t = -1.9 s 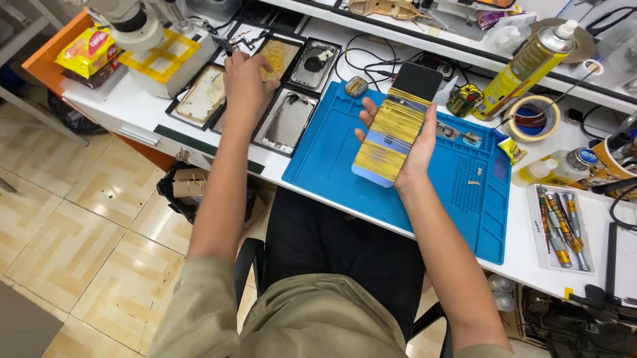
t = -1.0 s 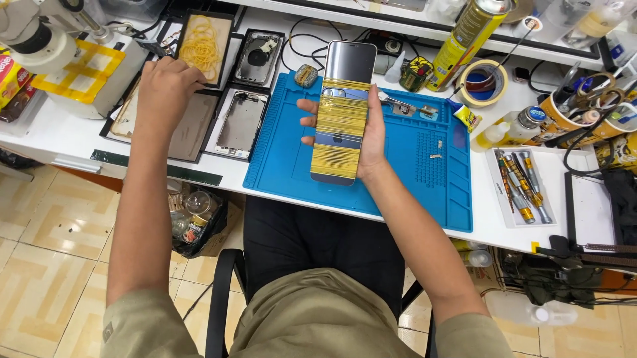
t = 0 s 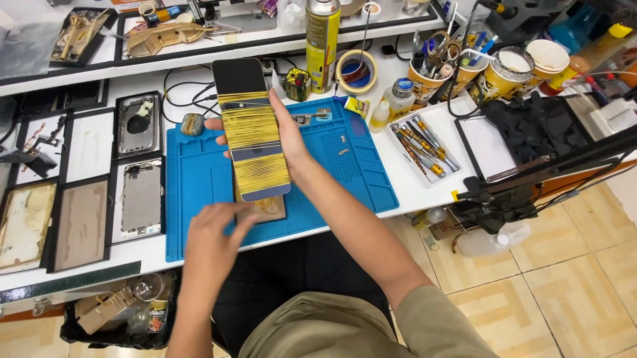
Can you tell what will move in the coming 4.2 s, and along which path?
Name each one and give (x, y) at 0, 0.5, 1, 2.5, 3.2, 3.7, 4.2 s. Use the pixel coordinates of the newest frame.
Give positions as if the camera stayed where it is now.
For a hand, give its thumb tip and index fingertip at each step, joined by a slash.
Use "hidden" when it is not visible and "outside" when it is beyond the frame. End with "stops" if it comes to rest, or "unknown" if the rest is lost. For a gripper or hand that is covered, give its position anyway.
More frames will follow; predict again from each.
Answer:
smartphone wrapped in yellow rubber bands: (251, 129) (251, 131) (206, 128) (232, 102) (238, 95) (235, 98) (234, 99)
left hand: (256, 219)/(254, 210) (240, 88)/(235, 94) (195, 84)/(206, 94) (221, 101)/(210, 98) (219, 105)/(208, 100) (222, 105)/(215, 101) (217, 103)/(210, 103)
right hand: (268, 89)/(219, 109) (265, 97)/(249, 102) (375, 34)/(354, 39) (245, 125)/(239, 79) (260, 109)/(243, 75) (258, 112)/(242, 79) (255, 117)/(240, 78)

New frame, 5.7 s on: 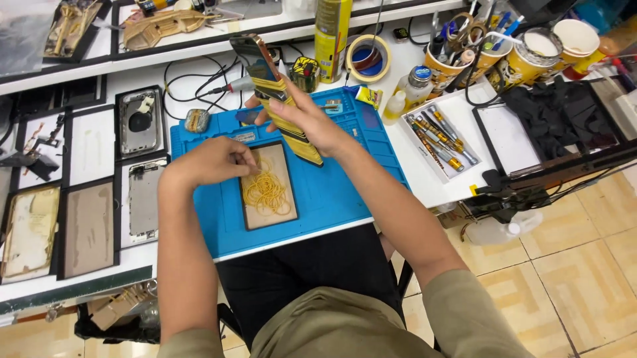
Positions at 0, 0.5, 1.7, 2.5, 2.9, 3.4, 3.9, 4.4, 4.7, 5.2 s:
smartphone wrapped in yellow rubber bands: (278, 99) (282, 107) (270, 167) (287, 106) (282, 111) (280, 112) (282, 109) (280, 109) (275, 151) (298, 173)
yellow rubber band: hidden (263, 165) (239, 118) (250, 107) (242, 111) (233, 101) (233, 106) (228, 114) hidden hidden
left hand: (253, 171)/(257, 168) (251, 166)/(264, 157) (239, 113)/(231, 98) (241, 117)/(226, 97) (242, 121)/(233, 100) (219, 95)/(219, 132) (208, 90)/(202, 133) (189, 83)/(184, 127) (217, 83)/(225, 129) (218, 101)/(268, 141)
right hand: (272, 102)/(260, 74) (273, 83)/(284, 85) (244, 149)/(232, 130) (281, 75)/(284, 64) (275, 83)/(283, 76) (275, 79)/(284, 78) (278, 74)/(284, 76) (277, 77)/(284, 75) (258, 135)/(259, 126) (266, 160)/(262, 151)

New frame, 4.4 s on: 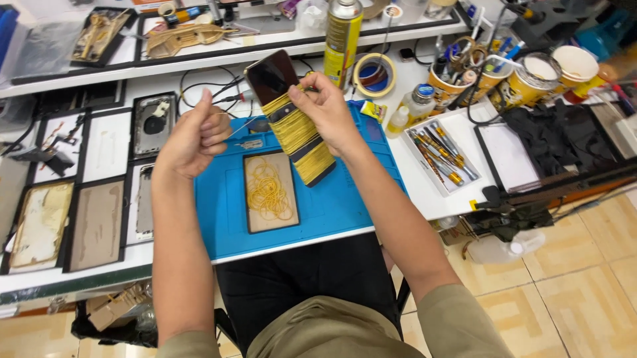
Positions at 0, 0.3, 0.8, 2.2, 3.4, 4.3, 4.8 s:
smartphone wrapped in yellow rubber bands: (291, 117) (284, 156) (303, 178) (287, 113) (272, 115) (267, 113) (282, 114)
yellow rubber band: (242, 119) hidden hidden (269, 91) hidden hidden hidden
left hand: (209, 90)/(200, 130) (234, 90)/(238, 133) (234, 107)/(277, 147) (253, 116)/(259, 98) (253, 100)/(254, 81) (253, 109)/(249, 111) (258, 114)/(253, 115)
right hand: (289, 88)/(296, 86) (268, 139)/(270, 131) (274, 164)/(270, 156) (289, 89)/(294, 87) (273, 111)/(277, 61) (269, 118)/(266, 79) (286, 97)/(291, 71)

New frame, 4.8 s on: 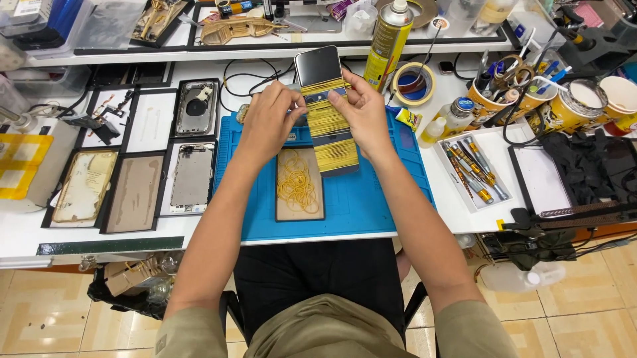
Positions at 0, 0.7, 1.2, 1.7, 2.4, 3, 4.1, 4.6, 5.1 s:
smartphone wrapped in yellow rubber bands: (327, 109) (328, 114) (328, 122) (333, 118) (319, 149) (317, 163) (333, 113) (327, 177) (336, 120)
yellow rubber band: hidden hidden hidden (302, 160) (296, 98) (295, 113) (295, 106) (309, 101) (322, 96)
left hand: (305, 107)/(300, 107) (306, 109)/(310, 105) (302, 162)/(297, 158) (298, 161)/(301, 157) (289, 113)/(295, 98) (293, 107)/(294, 106) (283, 99)/(284, 113) (303, 106)/(302, 137) (302, 108)/(309, 101)
right hand: (334, 94)/(341, 70) (329, 97)/(332, 74) (323, 106)/(327, 90) (335, 98)/(333, 85) (313, 130)/(306, 94) (303, 150)/(301, 136) (336, 87)/(339, 77) (312, 166)/(296, 155) (330, 99)/(334, 80)

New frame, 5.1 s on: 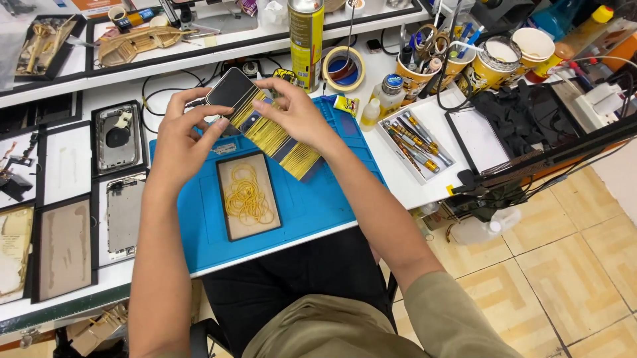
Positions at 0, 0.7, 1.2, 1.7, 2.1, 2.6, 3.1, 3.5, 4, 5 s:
smartphone wrapped in yellow rubber bands: (265, 124) (248, 121) (255, 119) (259, 116) (256, 125) (255, 170) (259, 171) (260, 127) (260, 187) (251, 128)
yellow rubber band: hidden hidden hidden (248, 176) (241, 158) (223, 120) (223, 131) (213, 113) hidden hidden
left hand: (224, 119)/(229, 110) (209, 105)/(200, 92) (244, 185)/(241, 178) (245, 179)/(250, 166) (232, 156)/(237, 145) (218, 118)/(211, 104) (212, 115)/(204, 105) (209, 115)/(199, 103) (209, 116)/(226, 148) (212, 108)/(218, 107)
right hand: (252, 104)/(253, 82) (242, 108)/(245, 79) (251, 97)/(255, 74) (254, 92)/(256, 73) (251, 100)/(246, 82) (238, 154)/(217, 138) (241, 151)/(232, 144) (251, 96)/(251, 83) (233, 176)/(216, 162) (237, 109)/(238, 87)

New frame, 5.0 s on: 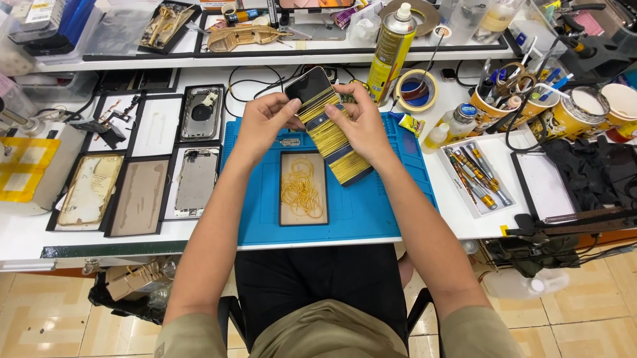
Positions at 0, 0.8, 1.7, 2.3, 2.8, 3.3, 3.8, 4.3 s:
smartphone wrapped in yellow rubber bands: (329, 125) (328, 118) (328, 123) (327, 127) (329, 125) (334, 121) (330, 141) (341, 166)
left hand: (301, 101)/(305, 101) (298, 100)/(296, 91) (299, 104)/(297, 97) (298, 104)/(296, 101) (298, 105)/(298, 104) (301, 101)/(303, 97) (315, 177)/(312, 172) (309, 147)/(302, 145)
right hand: (324, 105)/(328, 87) (330, 97)/(346, 73) (335, 102)/(352, 86) (335, 102)/(348, 89) (337, 100)/(351, 90) (342, 98)/(357, 88) (325, 116)/(324, 108) (322, 143)/(310, 131)

